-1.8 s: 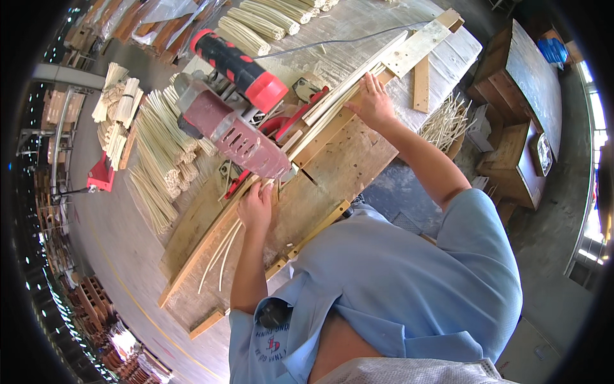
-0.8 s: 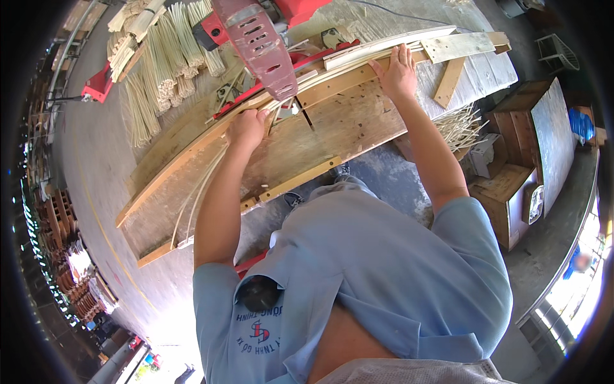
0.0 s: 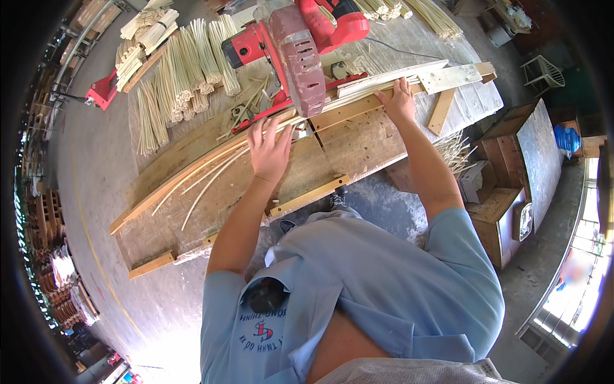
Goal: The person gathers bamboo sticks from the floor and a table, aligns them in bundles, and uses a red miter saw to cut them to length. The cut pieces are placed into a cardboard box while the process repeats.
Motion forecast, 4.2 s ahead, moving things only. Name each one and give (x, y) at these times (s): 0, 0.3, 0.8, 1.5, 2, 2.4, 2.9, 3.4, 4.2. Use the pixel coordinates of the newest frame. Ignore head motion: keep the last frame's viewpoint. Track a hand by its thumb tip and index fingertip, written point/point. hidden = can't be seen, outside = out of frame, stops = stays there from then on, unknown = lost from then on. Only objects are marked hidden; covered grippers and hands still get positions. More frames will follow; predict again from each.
red miter saw: (291, 48) (291, 48) (291, 48) (291, 48) (291, 48) (291, 48) (286, 51) (290, 58) (299, 78)
bunch of long curved bamboo sticks: (293, 121) (291, 120) (292, 121) (299, 121) (296, 122) (298, 121) (295, 121) (284, 128) (263, 137)
left hand: (288, 138)/(288, 127) (287, 131)/(290, 121) (287, 132)/(291, 121) (293, 132)/(294, 123) (294, 132)/(295, 123) (293, 134)/(294, 125) (293, 133)/(294, 125) (298, 133)/(298, 127) (301, 133)/(301, 129)

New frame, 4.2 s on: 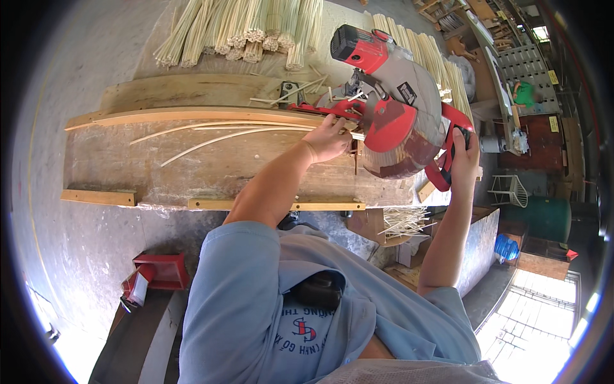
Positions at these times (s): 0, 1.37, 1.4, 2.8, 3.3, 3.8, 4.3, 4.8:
red miter saw: (398, 113) (394, 120) (394, 119) (407, 87) stops
bunch of long curved bamboo sticks: (307, 129) (304, 130) (303, 130) (253, 126) (256, 123) (240, 130) stops
bunch of straight bamboo sticks: hidden hidden hidden (405, 149) (405, 152) (404, 172) (364, 187) (325, 140)
left hand: (341, 147)/(342, 143) (338, 150)/(343, 144) (338, 150)/(343, 144) (333, 140)/(336, 135) (332, 143)/(340, 135) (311, 190)/(305, 185) (308, 190)/(300, 189) (262, 165)/(257, 163)
right hand: (458, 129)/(454, 135) (449, 145)/(448, 150) (449, 145)/(447, 150) (476, 82)/(464, 87) (407, 161)/(408, 144) (410, 177)/(409, 167) (355, 184)/(354, 189) (318, 125)/(317, 127)

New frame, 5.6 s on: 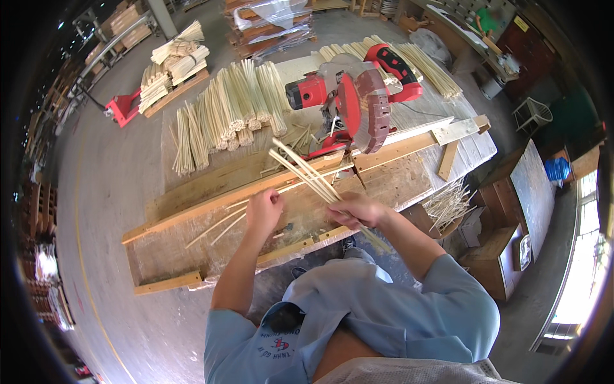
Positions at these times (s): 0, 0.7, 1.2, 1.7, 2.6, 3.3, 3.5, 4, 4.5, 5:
bunch of long curved bamboo sticks: (264, 199) (264, 199) (264, 199) (264, 199) (264, 199) (260, 202) (267, 202) (277, 201) (343, 213) (358, 219)
bunch of straight bamboo sticks: (328, 192) (385, 215) (373, 223) (362, 229) (348, 224) (319, 209) stops
short bamboo offcut: hidden (331, 127) (339, 150) (363, 222) hidden hidden hidden hidden hidden hidden
left hand: (283, 197)/(280, 198) (333, 137)/(328, 136) (308, 144)/(305, 144) (387, 204)/(383, 191) (265, 195)/(263, 191) (264, 213)/(262, 210) (273, 211)/(269, 203) (281, 206)/(286, 193) (334, 210)/(344, 200) (356, 216)/(368, 209)
right hand: (331, 206)/(335, 215) (385, 227)/(388, 235) (374, 235)/(373, 248) (376, 233)/(368, 246) (357, 225)/(360, 220) (326, 184)/(323, 176) (327, 190)/(323, 183) (332, 195)/(334, 190) (387, 215)/(382, 224) (400, 226)/(395, 233)

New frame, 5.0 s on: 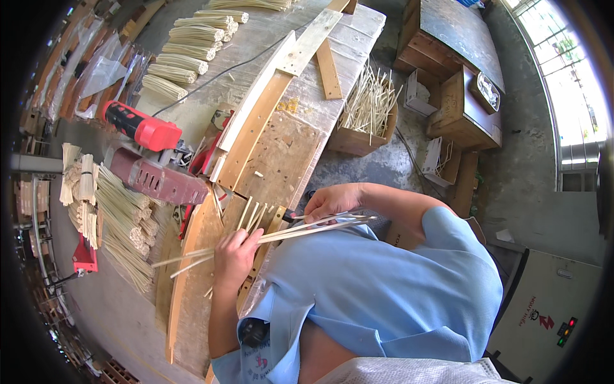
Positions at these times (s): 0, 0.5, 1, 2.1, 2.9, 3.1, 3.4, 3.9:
bunch of long curved bamboo sticks: (264, 239) (254, 236) (209, 282) (216, 285) (228, 254) stops
left hand: (255, 245)/(259, 231) (250, 248)/(249, 236) (218, 276)/(213, 266) (216, 270)/(210, 264) unknown
right hand: (307, 215)/(309, 221) (354, 106)/(358, 92) (257, 178)/(264, 168) (328, 88)/(330, 93) unknown

